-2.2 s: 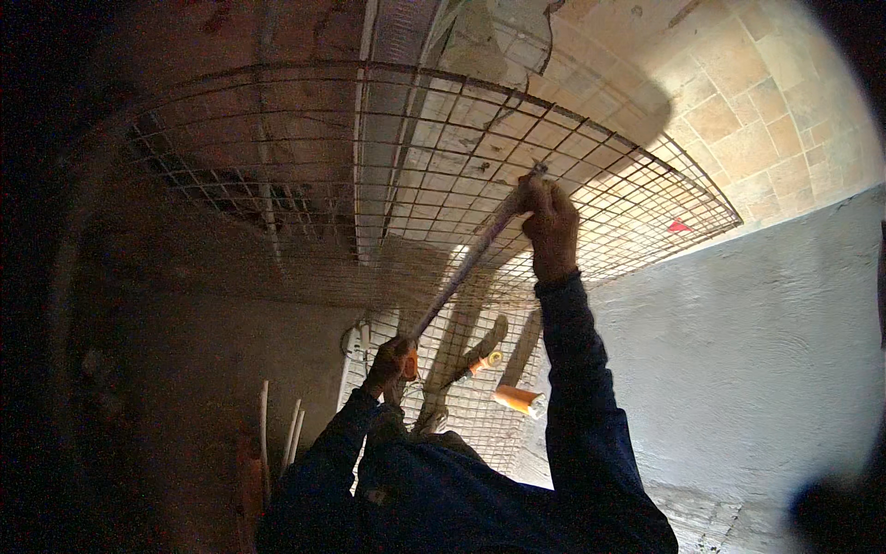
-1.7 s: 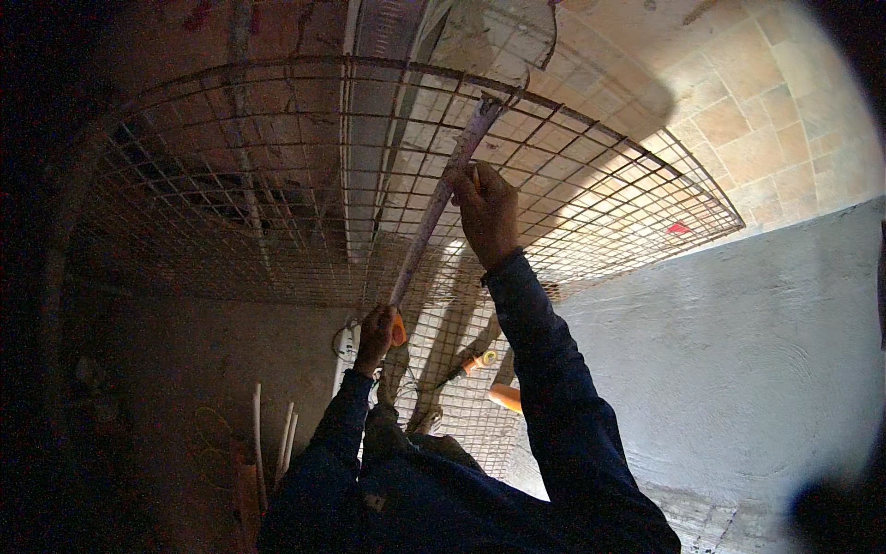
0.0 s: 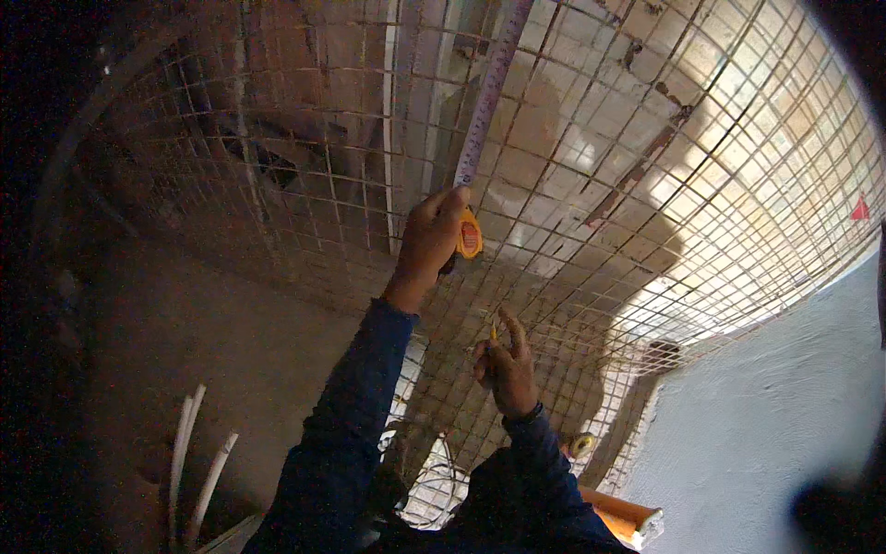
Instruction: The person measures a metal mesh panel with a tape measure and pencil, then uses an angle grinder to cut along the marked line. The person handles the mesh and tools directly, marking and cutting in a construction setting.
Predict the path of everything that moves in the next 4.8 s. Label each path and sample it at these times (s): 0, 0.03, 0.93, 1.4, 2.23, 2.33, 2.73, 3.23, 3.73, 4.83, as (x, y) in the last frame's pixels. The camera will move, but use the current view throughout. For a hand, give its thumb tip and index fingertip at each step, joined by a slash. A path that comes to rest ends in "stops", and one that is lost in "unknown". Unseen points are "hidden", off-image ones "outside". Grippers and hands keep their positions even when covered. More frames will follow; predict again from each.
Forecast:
orange and black tape measure: (467, 235) (468, 234) (495, 227) (481, 228) (478, 229) (479, 229) (484, 227) stops
orange pencil: (493, 334) (497, 330) (592, 151) (575, 137) (561, 119) (560, 117) (562, 113) (558, 114) (558, 119) (553, 120)
left hand: (461, 189)/(466, 211) (461, 188)/(467, 209) (475, 192)/(480, 191) stops
right hand: (496, 341)/(489, 325) (500, 334)/(493, 319) (565, 130)/(558, 122) (545, 120)/(545, 106) (536, 106)/(540, 99) (532, 110)/(539, 104) (529, 113)/(536, 102) (533, 112)/(543, 106) stops

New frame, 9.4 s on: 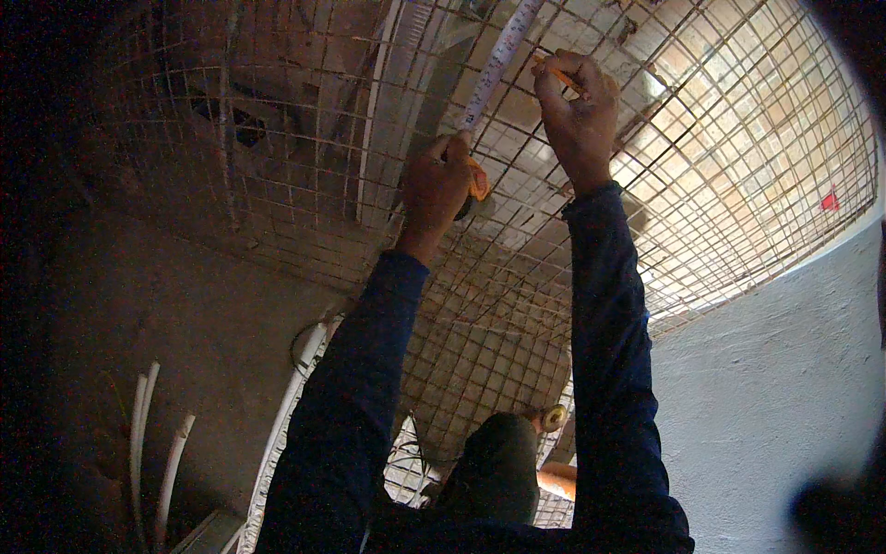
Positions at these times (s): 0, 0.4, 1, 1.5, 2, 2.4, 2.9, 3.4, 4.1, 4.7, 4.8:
orange pencil: (562, 76) (564, 76) (560, 75) (562, 63) (554, 60) (555, 62) (553, 61) (554, 67) (541, 74) (548, 72) (548, 71)
right hand: (539, 75)/(545, 65) (538, 72)/(544, 61) (539, 71)/(545, 63) (534, 49)/(541, 49) (529, 49)/(539, 51) (530, 49)/(541, 51) (530, 50)/(538, 51) (531, 55)/(536, 54) (523, 60)/(530, 58) (520, 62)/(529, 59) (525, 57)/(533, 55)

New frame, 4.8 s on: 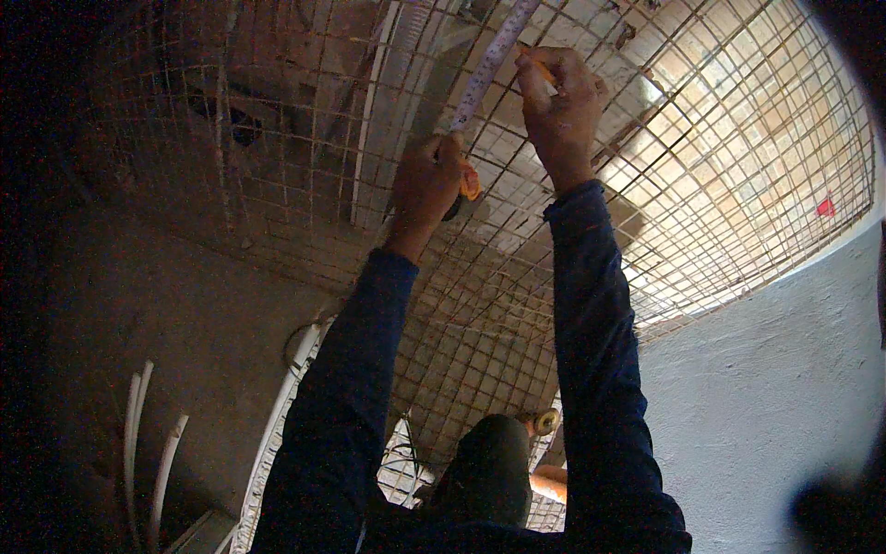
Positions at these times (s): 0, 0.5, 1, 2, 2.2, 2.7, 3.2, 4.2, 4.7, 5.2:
orange and black tape measure: (468, 184) (469, 182) (468, 183) (468, 183) (467, 183) (447, 188) (411, 263) (463, 383) (644, 496) (626, 504)
orange pencil: (545, 75) (537, 84) (546, 77) (544, 77) (541, 83) (528, 114) (558, 261) (490, 415) (657, 500) (648, 520)
left hand: (455, 136)/(455, 157) (457, 132)/(455, 152) (455, 132)/(455, 160) (456, 137)/(456, 152) (453, 138)/(454, 153) (438, 137)/(440, 154) (423, 204)/(427, 215) (474, 360)/(458, 372) (618, 431)/(604, 421) (633, 369)/(617, 362)
right hand: (523, 61)/(531, 59) (518, 72)/(528, 60) (522, 69)/(528, 65) (521, 65)/(529, 59) (520, 69)/(529, 62) (519, 117)/(528, 101) (542, 267)/(547, 241) (468, 407)/(462, 394) (630, 492)/(635, 483) (631, 504)/(629, 502)

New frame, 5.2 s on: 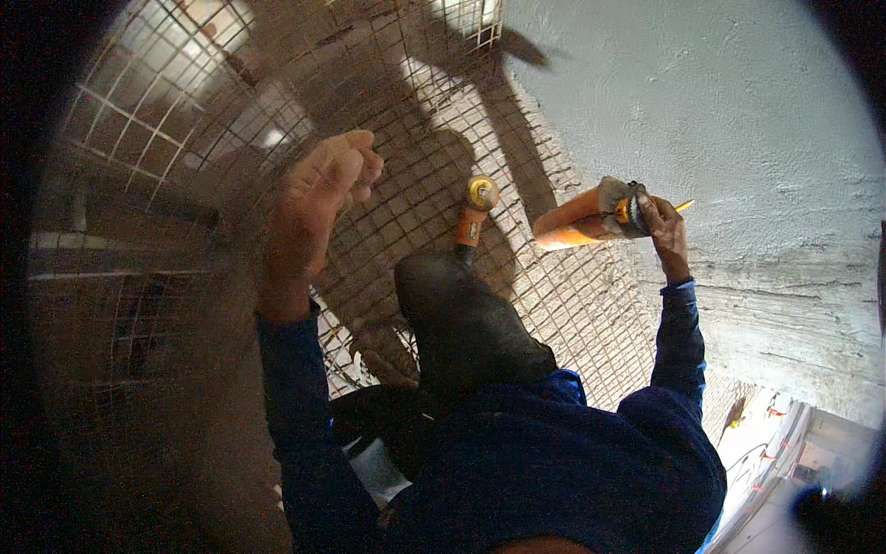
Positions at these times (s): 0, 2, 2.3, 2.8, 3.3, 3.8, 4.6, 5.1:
orange angle grinder: (473, 219) (473, 219) (473, 219) (473, 219) (473, 219) (483, 206) (399, 206) (431, 368)
left hand: (346, 150)/(366, 142) (386, 244)/(376, 236) (387, 234)/(373, 217) (384, 249)/(369, 236) (352, 276)/(337, 250) (181, 326)/(183, 308) (222, 365)/(224, 354) (523, 490)/(465, 467)

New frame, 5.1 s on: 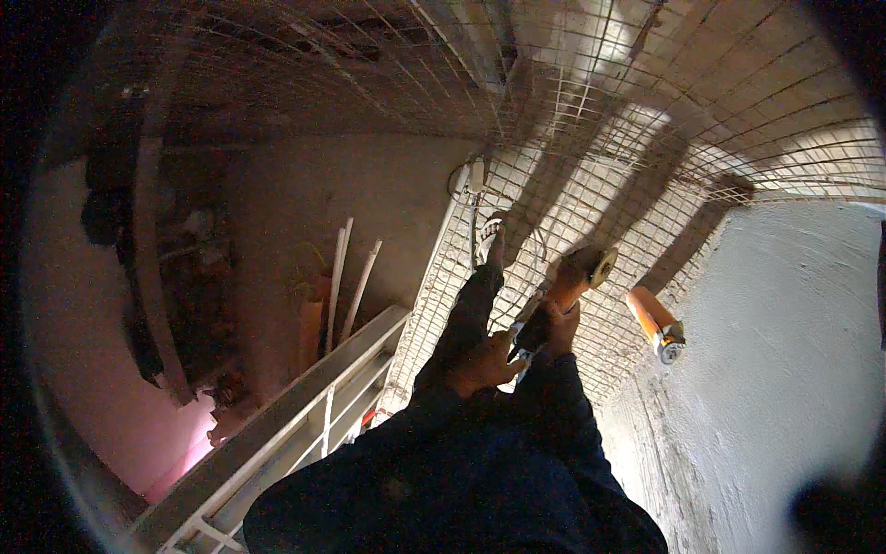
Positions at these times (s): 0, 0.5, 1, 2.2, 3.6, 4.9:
orange angle grinder: (565, 289) (592, 298) (534, 232) (536, 149) (547, 179) (495, 94)
left hand: (526, 362)/(516, 329) (545, 352)/(530, 306) (468, 298)/(484, 271) (518, 180)/(521, 172) (526, 209)/(537, 188) (542, 139)/(536, 112)
right hand: (546, 298)/(554, 293) (563, 302)/(574, 296) (540, 256)/(535, 240) (566, 163)/(557, 144) (588, 187)/(581, 163) (507, 82)/(522, 73)

